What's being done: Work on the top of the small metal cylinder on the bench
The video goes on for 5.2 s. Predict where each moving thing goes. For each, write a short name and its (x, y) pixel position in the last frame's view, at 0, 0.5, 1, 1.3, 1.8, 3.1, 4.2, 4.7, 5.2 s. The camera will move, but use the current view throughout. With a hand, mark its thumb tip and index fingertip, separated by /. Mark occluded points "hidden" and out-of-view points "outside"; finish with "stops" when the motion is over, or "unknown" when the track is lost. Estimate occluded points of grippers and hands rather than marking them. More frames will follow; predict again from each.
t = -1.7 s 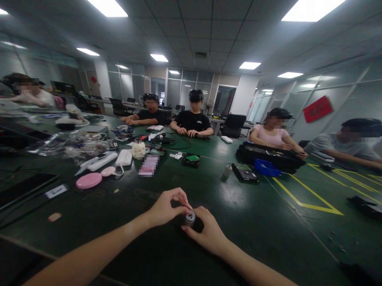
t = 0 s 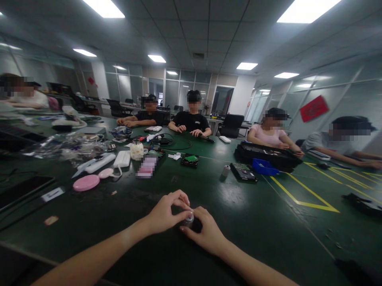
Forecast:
left hand: (192, 214)/(188, 206) (189, 214)/(188, 208) (192, 217)/(186, 205) (189, 216)/(189, 208) (191, 217)/(193, 209) (184, 202)/(179, 192) (192, 214)/(191, 212) (192, 217)/(188, 212) (190, 215)/(191, 214)

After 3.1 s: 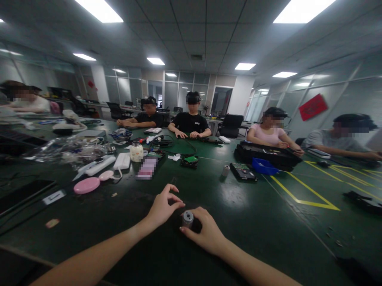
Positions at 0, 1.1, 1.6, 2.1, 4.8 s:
left hand: (184, 203)/(179, 193) (192, 214)/(191, 212) (192, 217)/(188, 212) (190, 216)/(191, 214) (192, 215)/(187, 208)

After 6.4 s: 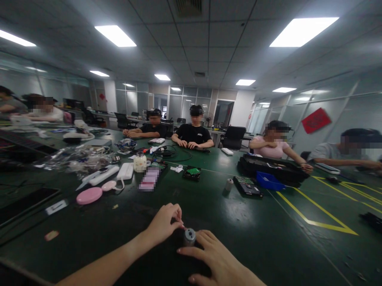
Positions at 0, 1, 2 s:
left hand: (182, 222)/(180, 219) (186, 220)/(187, 221) (189, 227)/(189, 228)

